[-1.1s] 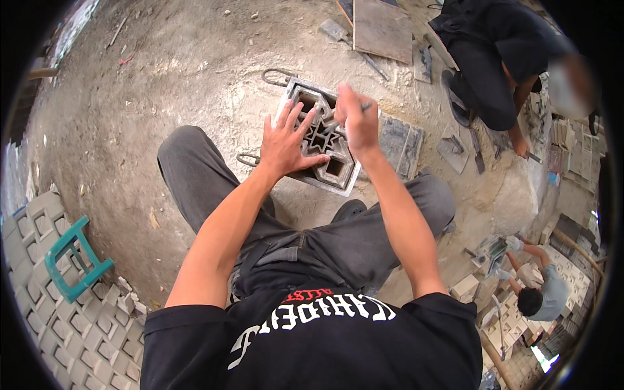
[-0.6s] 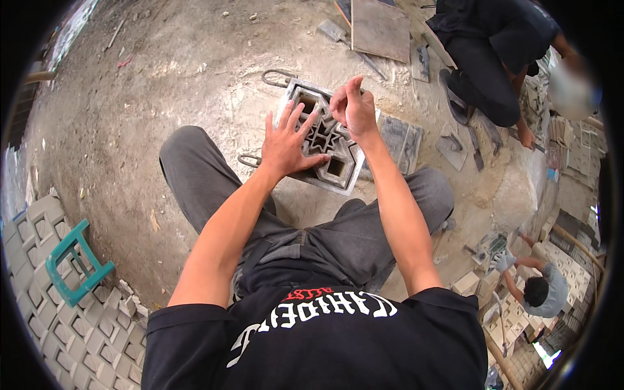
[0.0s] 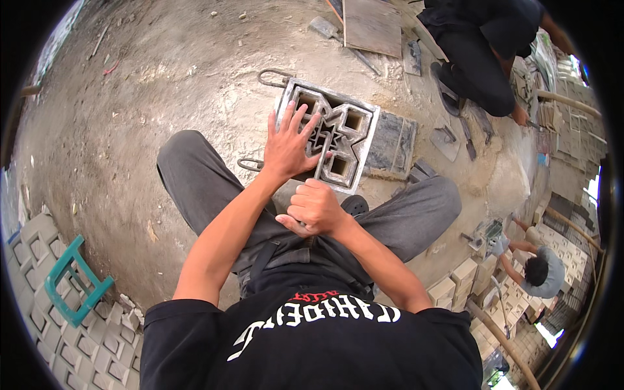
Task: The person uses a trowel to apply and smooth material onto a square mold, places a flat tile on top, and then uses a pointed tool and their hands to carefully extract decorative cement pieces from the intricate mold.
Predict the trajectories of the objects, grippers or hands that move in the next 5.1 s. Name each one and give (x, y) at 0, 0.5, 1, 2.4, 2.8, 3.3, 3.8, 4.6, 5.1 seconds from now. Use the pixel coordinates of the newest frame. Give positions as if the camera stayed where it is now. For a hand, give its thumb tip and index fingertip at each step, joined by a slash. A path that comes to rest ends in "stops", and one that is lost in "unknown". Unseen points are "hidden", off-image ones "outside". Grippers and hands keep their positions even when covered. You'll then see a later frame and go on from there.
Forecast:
metal hook rod: (319, 171) (306, 185) (365, 138) (329, 187) (345, 186) (331, 193) (327, 195) (319, 191) (325, 206)
left hand: (329, 154)/(319, 114) (334, 160)/(334, 149) (334, 159)/(326, 133) (303, 157)/(294, 129) (330, 161)/(333, 173) (302, 160)/(300, 140) (316, 169)/(309, 118) (318, 162)/(310, 115) (311, 161)/(315, 114)
right hand: (280, 217)/(305, 216) (254, 227)/(273, 227) (430, 111)/(405, 132) (330, 200)/(325, 215) (348, 177)/(339, 195) (318, 162)/(316, 165) (324, 155)/(315, 156) (319, 157)/(324, 157) (324, 158)/(331, 159)

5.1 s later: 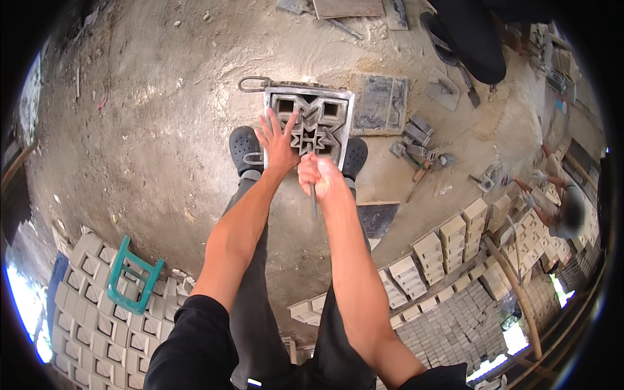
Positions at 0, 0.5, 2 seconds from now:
metal hook rod: (313, 189) (340, 256) (410, 153)
star-shaped metal mold insert: (308, 139) (334, 188) (399, 158)
left hand: (302, 143)/(295, 106) (330, 189)/(322, 168) (387, 174)/(388, 144)
right hand: (309, 147)/(312, 152) (336, 213)/(335, 222) (393, 158)/(407, 149)

